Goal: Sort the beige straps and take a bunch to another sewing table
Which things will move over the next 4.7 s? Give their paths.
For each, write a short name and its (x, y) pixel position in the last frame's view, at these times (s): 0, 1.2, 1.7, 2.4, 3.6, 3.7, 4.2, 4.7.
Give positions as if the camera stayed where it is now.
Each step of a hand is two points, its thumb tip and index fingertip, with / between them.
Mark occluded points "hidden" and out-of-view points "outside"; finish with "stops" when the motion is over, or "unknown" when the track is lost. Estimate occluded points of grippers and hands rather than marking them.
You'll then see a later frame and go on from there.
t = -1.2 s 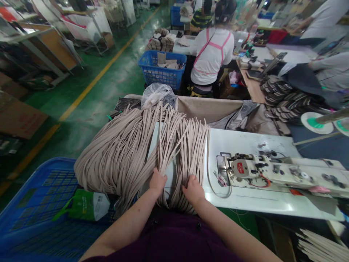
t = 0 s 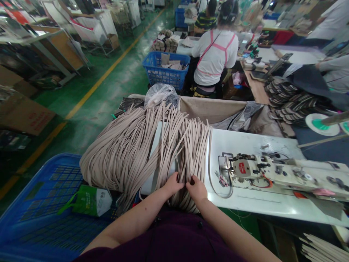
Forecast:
left hand: (181, 181)/(181, 175) (179, 177)/(177, 179) (182, 179)/(178, 178) (179, 182)/(177, 180) (177, 176)/(176, 177) (177, 177)/(175, 176) (180, 181)/(178, 182) (179, 176)/(178, 176)

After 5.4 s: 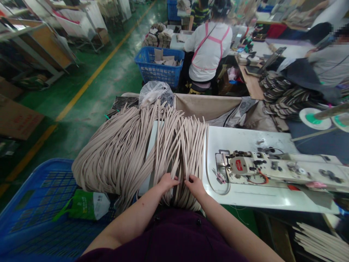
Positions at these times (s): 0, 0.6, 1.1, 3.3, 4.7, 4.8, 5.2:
right hand: (183, 177)/(185, 179) (183, 178)/(186, 180) (182, 178)/(185, 181) (184, 186)/(181, 181) unknown

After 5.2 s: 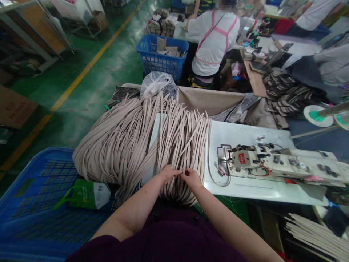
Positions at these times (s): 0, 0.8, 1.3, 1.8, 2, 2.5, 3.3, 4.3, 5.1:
left hand: (183, 172)/(180, 171) (182, 170)/(180, 170) (180, 168)/(179, 168) (180, 170)/(178, 169) (180, 169)/(178, 168) (182, 172)/(180, 167) (183, 171)/(181, 167) (185, 171)/(182, 168) (176, 170)/(172, 155)

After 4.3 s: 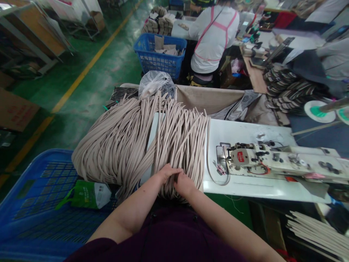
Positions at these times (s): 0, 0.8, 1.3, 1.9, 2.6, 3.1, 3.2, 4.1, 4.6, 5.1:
left hand: (183, 170)/(181, 167) (175, 169)/(171, 154) (185, 171)/(186, 170) (195, 170)/(193, 170) (193, 174)/(193, 171) (193, 172)/(193, 172) (194, 172)/(193, 171) (193, 175)/(194, 171) stops
right hand: (173, 179)/(176, 173) (192, 176)/(202, 174) (194, 176)/(200, 176) (188, 180)/(190, 173) (190, 178)/(194, 176) (194, 175)/(195, 176) (193, 176)/(195, 176) unknown

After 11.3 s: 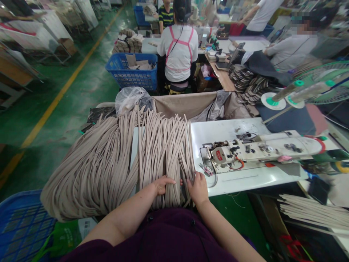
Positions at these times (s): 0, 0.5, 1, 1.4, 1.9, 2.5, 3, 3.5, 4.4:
right hand: (189, 179)/(193, 172) (176, 181)/(178, 180) unknown

